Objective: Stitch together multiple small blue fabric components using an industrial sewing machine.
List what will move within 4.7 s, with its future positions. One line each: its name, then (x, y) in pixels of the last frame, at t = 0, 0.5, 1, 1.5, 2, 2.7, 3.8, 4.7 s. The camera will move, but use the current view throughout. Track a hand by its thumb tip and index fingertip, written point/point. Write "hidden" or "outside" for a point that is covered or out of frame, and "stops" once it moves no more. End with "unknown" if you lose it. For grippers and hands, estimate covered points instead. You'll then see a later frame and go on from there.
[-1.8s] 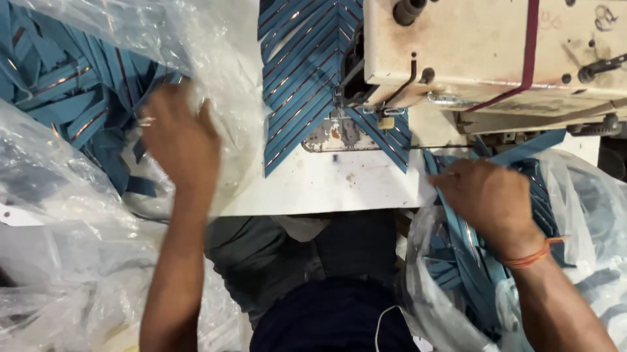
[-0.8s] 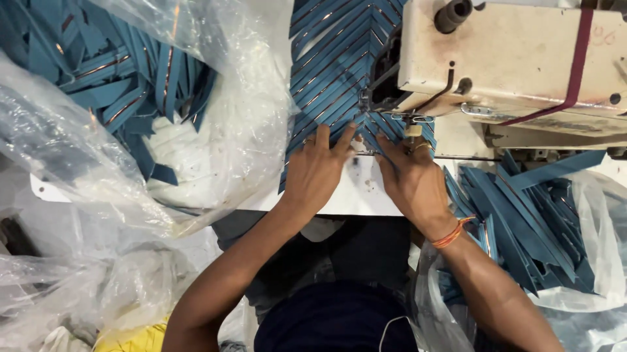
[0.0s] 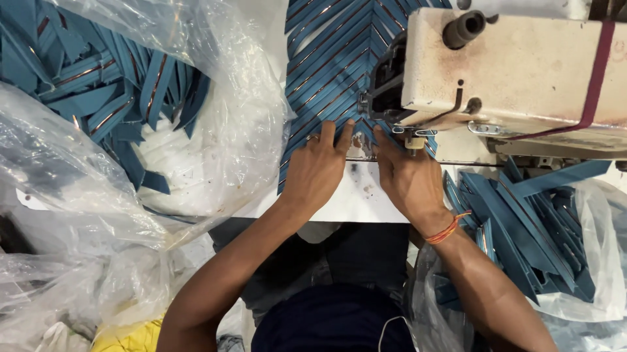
stitched chevron chain of blue strips: (353, 66) (351, 65) (351, 79) (351, 79) (351, 79) (350, 67) (354, 73) (354, 73)
blue fabric strip: hidden hidden hidden (174, 142) (317, 156) (314, 151) (321, 147) hidden
blue fabric strip: hidden hidden hidden (473, 208) (435, 181) (394, 148) (403, 157) hidden
left hand: (332, 152)/(347, 120) (333, 140)/(347, 109) (258, 106)/(261, 86) (179, 148)/(171, 138) (346, 150)/(352, 125) (337, 151)/(345, 119) (274, 116)/(276, 104) (333, 176)/(336, 150)
right hand: (379, 153)/(378, 129) (383, 142)/(379, 126) (460, 184)/(471, 172) (491, 213)/(495, 213) (421, 179)/(429, 169) (370, 151)/(370, 132) (442, 171)/(456, 154) (394, 170)/(395, 149)

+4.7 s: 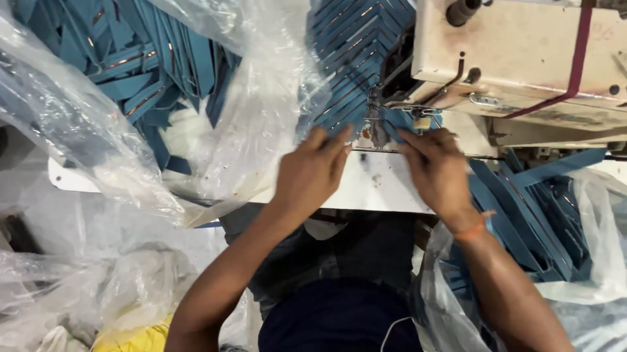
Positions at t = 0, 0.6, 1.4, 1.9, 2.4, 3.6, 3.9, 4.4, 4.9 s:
stitched chevron chain of blue strips: (364, 64) (364, 64) (367, 51) (368, 61) (368, 61) (368, 61) (364, 59) stops
blue fabric strip: (323, 142) (335, 133) (334, 116) (330, 138) (330, 138) hidden hidden hidden hidden
blue fabric strip: (407, 139) (404, 136) (404, 130) (414, 150) (414, 150) hidden hidden hidden hidden
blue fabric strip: hidden hidden hidden hidden (214, 110) (327, 142) (327, 139) (326, 132) (328, 125)
blue fabric strip: hidden hidden hidden hidden (488, 173) (403, 142) (401, 139) (402, 131) (404, 129)
left hand: (346, 152)/(350, 127) (346, 138)/(353, 117) (344, 130)/(356, 103) (249, 92)/(247, 74) (217, 130)/(211, 117) (360, 137)/(360, 117) (351, 135)/(360, 113) (353, 123)/(360, 101) (355, 121)/(358, 100)
right hand: (402, 149)/(403, 130) (388, 138)/(385, 121) (387, 122)/(390, 108) (466, 180)/(482, 164) (490, 173)/(494, 169) (387, 143)/(387, 127) (383, 139)/(383, 122) (383, 129)/(384, 116) (390, 133)/(394, 116)

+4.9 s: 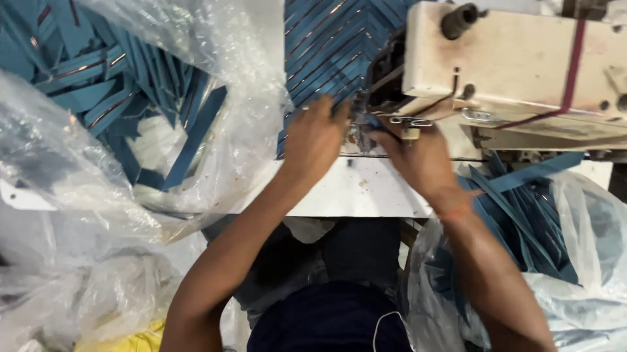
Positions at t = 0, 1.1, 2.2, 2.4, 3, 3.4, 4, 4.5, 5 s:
stitched chevron chain of blue strips: (348, 61) (353, 65) (350, 64) (350, 64) (352, 63) (352, 57) (360, 67) stops
blue fabric strip: (196, 137) (305, 152) (312, 155) (312, 157) (312, 154) (314, 142) (319, 144) stops
blue fabric strip: hidden (393, 153) (395, 146) (395, 147) (395, 144) (397, 134) (391, 158) stops
blue fabric strip: hidden hidden hidden hidden hidden hidden hidden (205, 91) (222, 117)
blue fabric strip: hidden hidden hidden hidden hidden hidden hidden (464, 192) (398, 169)
left hand: (341, 124)/(344, 102) (336, 147)/(340, 128) (335, 149)/(346, 122) (335, 152)/(346, 124) (337, 147)/(346, 119) (346, 136)/(348, 106) (239, 103)/(242, 98) (216, 112)/(202, 102) (225, 132)/(212, 130)
right hand: (378, 137)/(381, 119) (381, 158)/(374, 134) (371, 154)/(373, 126) (372, 155)/(374, 127) (372, 151)/(375, 122) (374, 136)/(373, 120) (456, 200)/(469, 191) (464, 208)/(475, 197) (396, 184)/(390, 162)

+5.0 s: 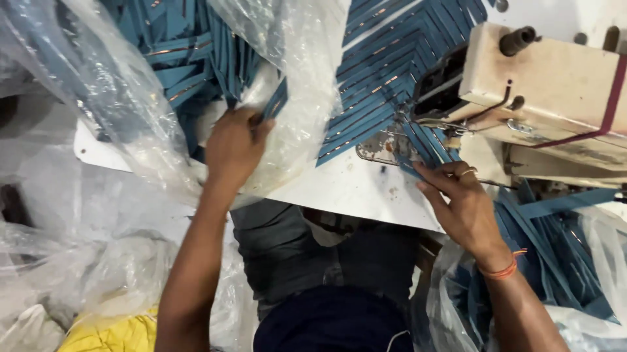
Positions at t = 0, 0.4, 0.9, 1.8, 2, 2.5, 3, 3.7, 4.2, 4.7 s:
stitched chevron chain of blue strips: (407, 73) (407, 73) (407, 73) (405, 66) (405, 67) (410, 57) stops
clear plastic bag of blue strips: (191, 83) (191, 83) (191, 83) (191, 83) (191, 83) (191, 83) (191, 83) (187, 61) (185, 66) (204, 83)
bunch of blue fabric strips: hidden hidden hidden hidden hidden (194, 29) (194, 29) (248, 9) (231, 105) (243, 79)
blue fabric strip: (271, 106) (303, 130) (350, 153) (354, 135) (354, 130) (349, 151) hidden hidden hidden hidden
blue fabric strip: (423, 176) (434, 173) (419, 158) (425, 148) (427, 145) (427, 169) hidden hidden hidden hidden
left hand: (270, 121)/(258, 118) (271, 136)/(282, 114) (377, 146)/(385, 126) (373, 136)/(387, 112) (374, 133)/(387, 109) (250, 57)/(201, 28) (254, 47)/outside (269, 43)/outside (244, 113)/(211, 87) (268, 160)/(225, 131)
right hand: (422, 187)/(418, 166) (430, 181)/(435, 158) (406, 163)/(410, 142) (410, 149)/(409, 133) (410, 146)/(412, 134) (488, 227)/(513, 202) (299, 111)/(325, 51) (362, 3)/(341, 12) (341, 31)/(327, 35) (326, 106)/(344, 67)

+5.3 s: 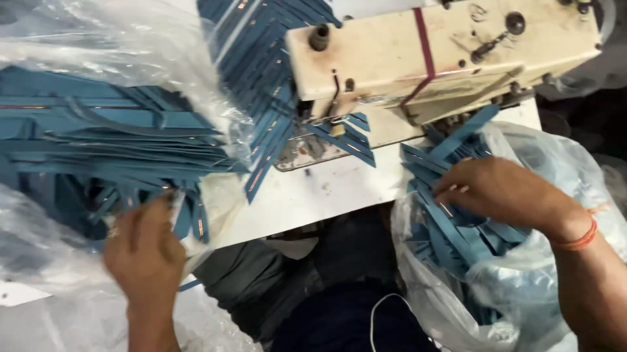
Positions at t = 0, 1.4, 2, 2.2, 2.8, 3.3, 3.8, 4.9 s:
clear plastic bag of blue strips: (108, 137) (108, 137) (108, 137) (108, 137) (108, 137) (71, 175) (101, 162) (101, 162)
bunch of blue fabric strips: (132, 142) (132, 142) (132, 142) (132, 142) (132, 142) (121, 155) (138, 142) (131, 155)
blue fabric strip: (181, 215) (274, 156) (270, 151) (268, 144) (275, 150) (275, 150) hidden hidden
blue fabric strip: (441, 200) (339, 142) (335, 140) (337, 135) (355, 146) (355, 146) (355, 146) hidden
blue fabric strip: hidden hidden hidden hidden hidden hidden (168, 103) (269, 167)
blue fabric strip: hidden hidden hidden hidden hidden hidden (489, 168) (338, 146)
left hand: (158, 208)/(163, 195) (288, 155)/(293, 131) (285, 149)/(287, 125) (291, 146)/(287, 123) (223, 156)/(219, 134) (180, 184)/(176, 164) (184, 108)/(184, 96) (290, 150)/(290, 147)
right hand: (444, 201)/(436, 194) (326, 146)/(321, 132) (323, 141)/(315, 127) (321, 137)/(314, 125) (414, 170)/(421, 156) (437, 186)/(444, 167) (487, 165)/(491, 160) (333, 151)/(329, 132)

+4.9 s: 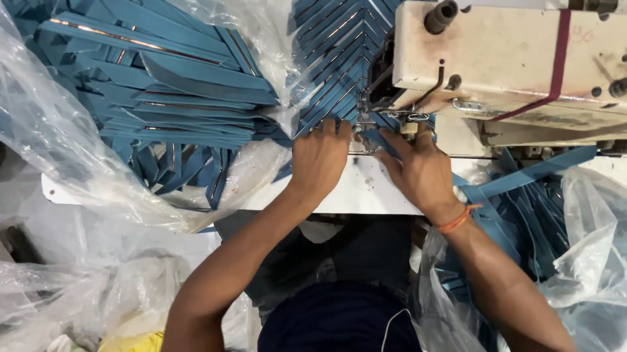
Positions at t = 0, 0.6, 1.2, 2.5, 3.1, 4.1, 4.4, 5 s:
blue fabric strip: (312, 149) (315, 149) (313, 147) (312, 139) (315, 131) hidden hidden hidden
blue fabric strip: (390, 147) (392, 141) (395, 140) (383, 131) (382, 125) hidden hidden hidden
blue fabric strip: hidden hidden hidden hidden hidden (274, 144) (300, 150) (308, 151)
blue fabric strip: hidden hidden hidden hidden hidden (398, 145) (390, 142) (386, 139)
left hand: (338, 137)/(339, 134) (338, 141)/(344, 122) (337, 140)/(340, 127) (336, 132)/(338, 113) (339, 126)/(340, 97) (301, 143)/(319, 116) (335, 147)/(344, 119) (342, 136)/(345, 111)
right hand: (383, 151)/(385, 130) (371, 146)/(372, 127) (370, 139)/(367, 119) (364, 132)/(372, 119) (365, 128)/(374, 116) (393, 163)/(399, 130) (394, 149)/(390, 135) (370, 141)/(370, 124)

